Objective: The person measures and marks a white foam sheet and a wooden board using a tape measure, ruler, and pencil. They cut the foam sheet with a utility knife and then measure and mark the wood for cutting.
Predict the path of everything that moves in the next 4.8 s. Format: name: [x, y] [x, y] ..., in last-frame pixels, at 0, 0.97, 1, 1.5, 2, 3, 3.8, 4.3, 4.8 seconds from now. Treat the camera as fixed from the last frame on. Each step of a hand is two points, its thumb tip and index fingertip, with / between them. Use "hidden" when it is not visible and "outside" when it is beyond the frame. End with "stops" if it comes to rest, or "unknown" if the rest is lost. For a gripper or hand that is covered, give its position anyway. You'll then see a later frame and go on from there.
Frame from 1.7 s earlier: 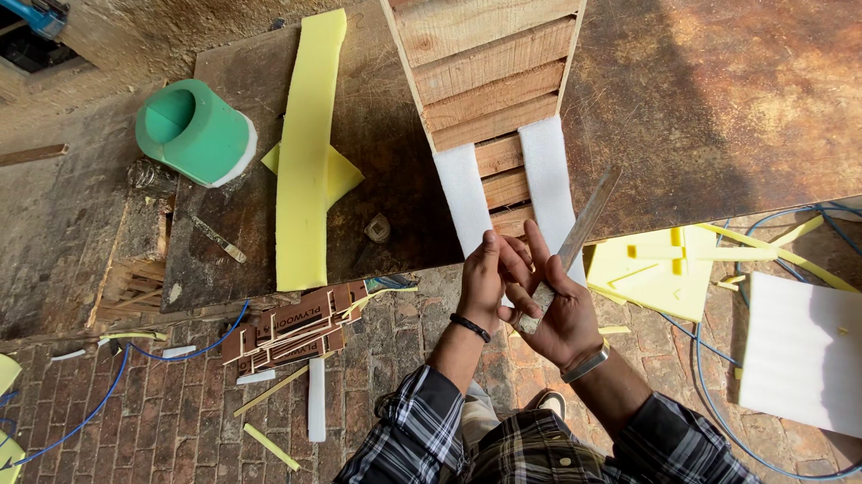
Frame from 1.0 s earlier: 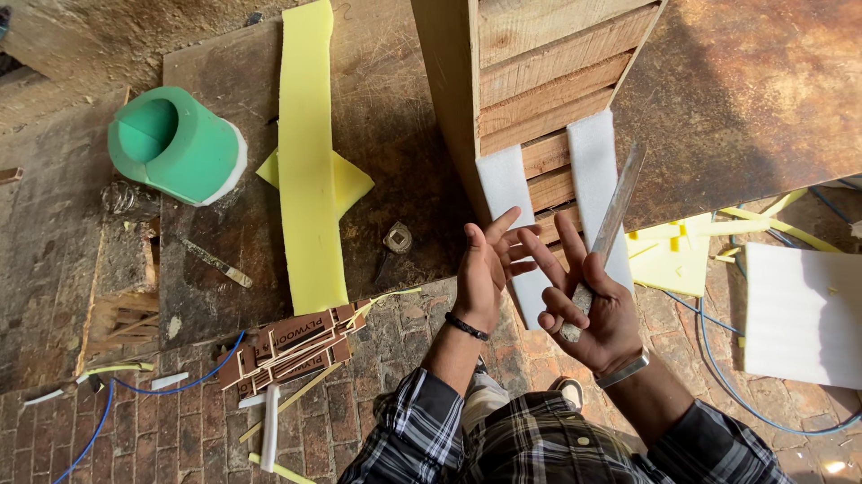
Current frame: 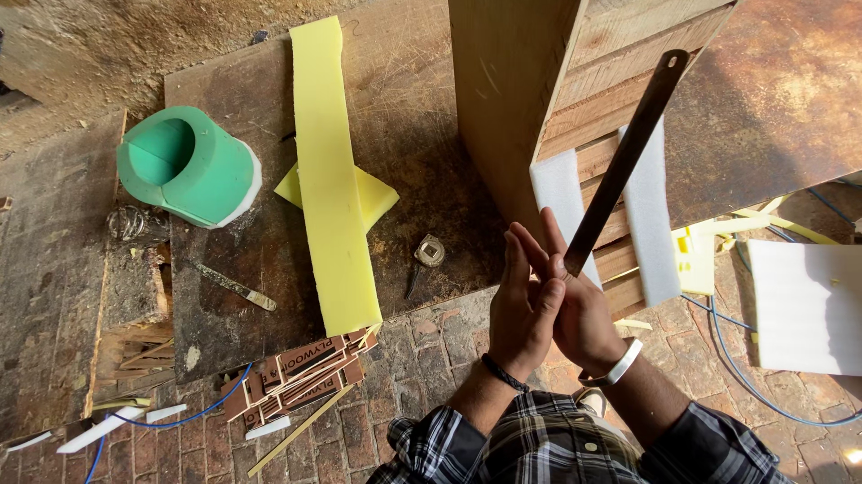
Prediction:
hacksaw blade: [620, 168] [638, 193] [641, 198] [618, 238] [599, 227] [578, 206] [681, 202] [614, 170] [647, 133]
tape measure: [430, 251] [430, 251] [430, 251] [430, 251] [430, 251] [430, 251] [430, 235] [618, 246] [635, 235]
left hand: [555, 277]/[510, 231] [577, 279]/[523, 227] [577, 281]/[526, 229] [535, 269]/[540, 232] [521, 216]/[540, 255] [503, 208]/[527, 244] [445, 234]/[427, 217] [658, 260]/[595, 201] [665, 239]/[636, 191]
right hand: [552, 257]/[544, 212] [561, 263]/[556, 219] [563, 261]/[560, 217] [616, 254]/[574, 221] [582, 250]/[546, 221] [553, 231]/[532, 208] [603, 255]/[586, 258] [610, 258]/[604, 262] [652, 239]/[651, 237]

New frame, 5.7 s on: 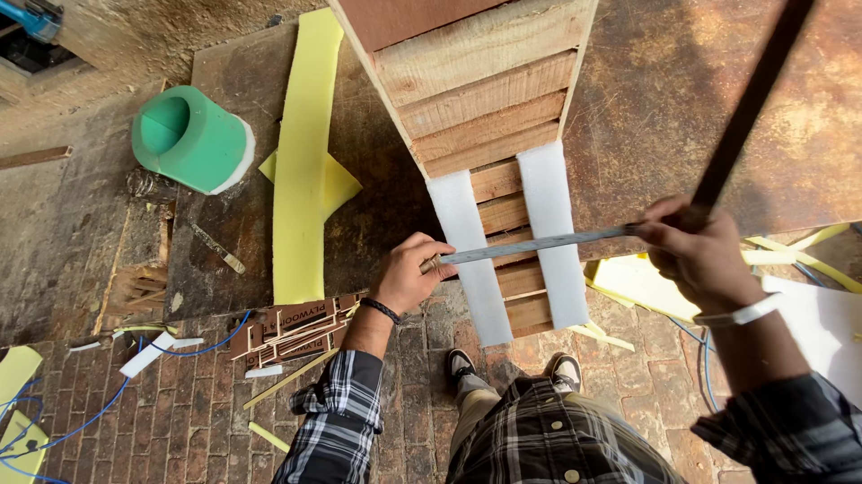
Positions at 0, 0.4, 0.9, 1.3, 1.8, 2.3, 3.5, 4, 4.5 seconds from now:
hacksaw blade: [745, 114] [594, 141] [597, 183] [603, 199] [635, 220] [656, 247] [503, 266] [493, 263] [587, 260]
tape measure: [428, 263] [428, 217] [422, 205] [428, 232] [448, 304] [457, 343] [363, 310] [351, 232] [338, 256]
wooden armrest frame with white foam strips: [492, 134] [492, 134] [492, 134] [492, 134] [492, 134] [492, 134] [492, 134] [492, 134] [496, 117]
left hand: [449, 265]/[446, 252] [435, 214]/[431, 215] [428, 202]/[423, 202] [435, 229]/[431, 231] [454, 299]/[453, 300] [462, 333]/[459, 331] [385, 299]/[384, 299] [373, 245]/[368, 227] [413, 180]/[407, 158]
right hand: [637, 231]/[641, 229] [558, 219]/[558, 203] [569, 252]/[562, 248] [577, 265]/[571, 262] [604, 291]/[596, 284] [624, 317]/[616, 312] [505, 327]/[498, 326] [475, 313]/[470, 316] [551, 306]/[533, 307]

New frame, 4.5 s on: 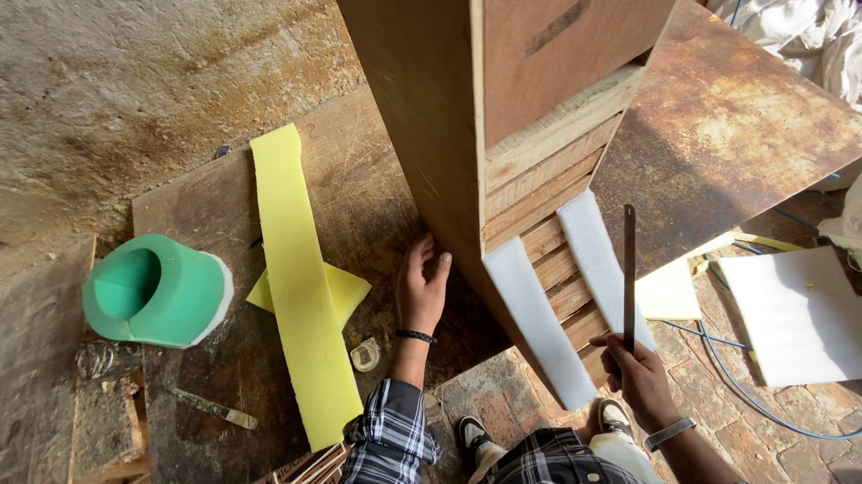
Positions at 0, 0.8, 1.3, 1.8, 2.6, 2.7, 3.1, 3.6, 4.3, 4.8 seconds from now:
hacksaw blade: [629, 285] [651, 316] [722, 200] [713, 179] hidden hidden hidden hidden [562, 251] [615, 283]
wooden armrest frame with white foam strips: [519, 181] [513, 208] [606, 182] [612, 176] hidden hidden hidden hidden [568, 274] [568, 274]
left hand: [447, 258]/[430, 238] [533, 433]/[548, 424] [569, 379]/[539, 364] [526, 226]/[458, 235] [571, 337]/[550, 317] [552, 326]/[541, 315] [520, 343]/[542, 334] [546, 342]/[559, 326] [637, 333]/[629, 307] [663, 378]/[621, 345]
right hand: [615, 339]/[594, 345] [682, 355]/[657, 359] [772, 251]/[717, 260] [715, 143]/[666, 108] [552, 313]/[526, 320] [544, 321]/[520, 328] [540, 350]/[519, 358] [537, 344]/[520, 351] [646, 316]/[644, 333] [746, 384]/[684, 368]

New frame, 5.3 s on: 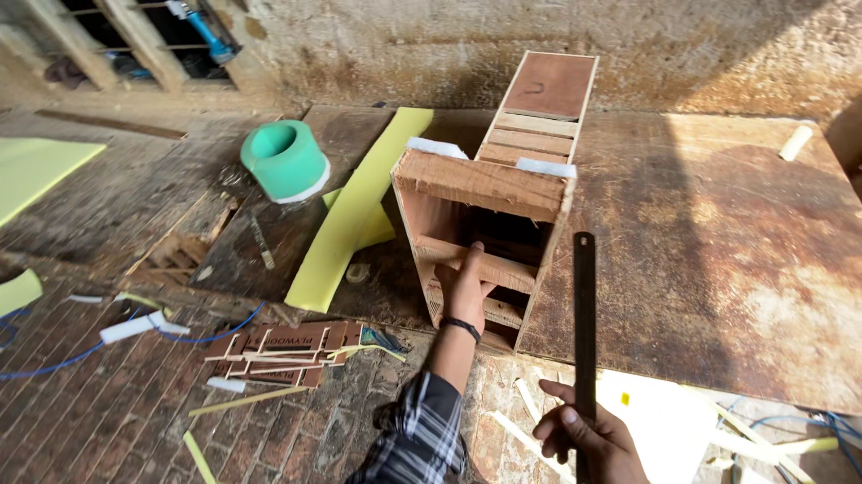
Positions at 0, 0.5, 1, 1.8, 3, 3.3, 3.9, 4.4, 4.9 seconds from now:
hacksaw blade: [585, 343] outside [738, 365] [620, 265] [433, 197] [440, 191] stops
tape measure: [357, 273] [357, 273] [357, 273] [357, 273] [357, 273] [369, 234] [322, 214] [307, 243] [308, 212]
wooden armrest frame with white foam strips: [498, 188] [655, 239] [655, 252] [622, 258] [560, 287] stops
long yellow foam strip: [357, 202] [357, 202] [357, 202] [357, 202] [383, 183] [398, 177] stops
left hand: [476, 245]/[455, 260] [692, 415]/[687, 402] [576, 262]/[564, 258] [542, 338]/[528, 310] [339, 275]/[326, 277] [322, 274]/[315, 272] [352, 231]/[361, 236] [307, 248]/[319, 249] [312, 211]/[324, 219]
right hand: [571, 406]/[548, 390] [787, 402]/[794, 368] [732, 399]/[737, 378] [686, 308]/[673, 292] [391, 204]/[407, 183] [385, 276]/[398, 258] [347, 238]/[354, 228] [387, 166]/[390, 164] [383, 137]/[385, 134]

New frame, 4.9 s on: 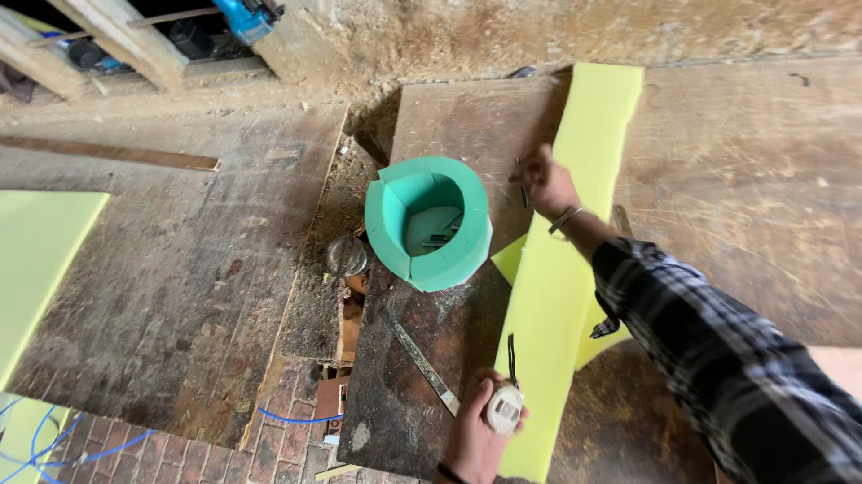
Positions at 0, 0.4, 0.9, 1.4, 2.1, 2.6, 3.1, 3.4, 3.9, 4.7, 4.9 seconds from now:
tape measure: [504, 407] [600, 384] outside outside [783, 329] [795, 331] [797, 330] [791, 329] outside outside outside
blue pen: [523, 188] [720, 381] outside outside outside outside outside outside outside outside outside
left hand: [488, 380]/[497, 375] [574, 356]/[591, 333] outside outside [751, 314]/[748, 311] [747, 313]/[743, 310] [744, 315]/[740, 310] [740, 317]/[737, 312] outside outside outside
right hand: [522, 174]/[522, 167] [751, 369]/[716, 341] outside outside outside outside outside outside outside outside outside

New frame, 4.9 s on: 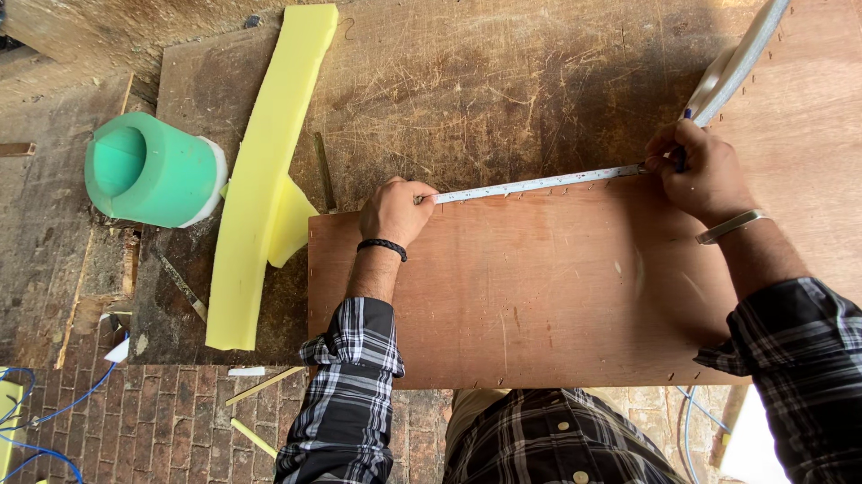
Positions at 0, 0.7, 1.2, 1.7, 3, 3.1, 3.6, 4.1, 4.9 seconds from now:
tape measure: [418, 200] [414, 196] [428, 193] [347, 218] [298, 215] [305, 214] [291, 214] [303, 203] [406, 185]
blue pen: [681, 141] [781, 137] [743, 147] [571, 167] [437, 174] [448, 174] [476, 174] [542, 155] [704, 125]
left hand: [430, 200]/[432, 199] [423, 194]/[426, 191] [437, 191]/[439, 190] [368, 213]/[369, 208] [316, 215]/[319, 213] [320, 214]/[323, 212] [307, 211]/[313, 210] [318, 198]/[321, 196] [420, 188]/[421, 184]
right hand: [656, 161]/[656, 150] [743, 112]/[703, 121] [703, 154]/[697, 136] [545, 183]/[543, 173] [422, 188]/[418, 183] [433, 188]/[431, 183] [463, 183]/[458, 181] [518, 167]/[521, 160] [662, 136]/[677, 122]

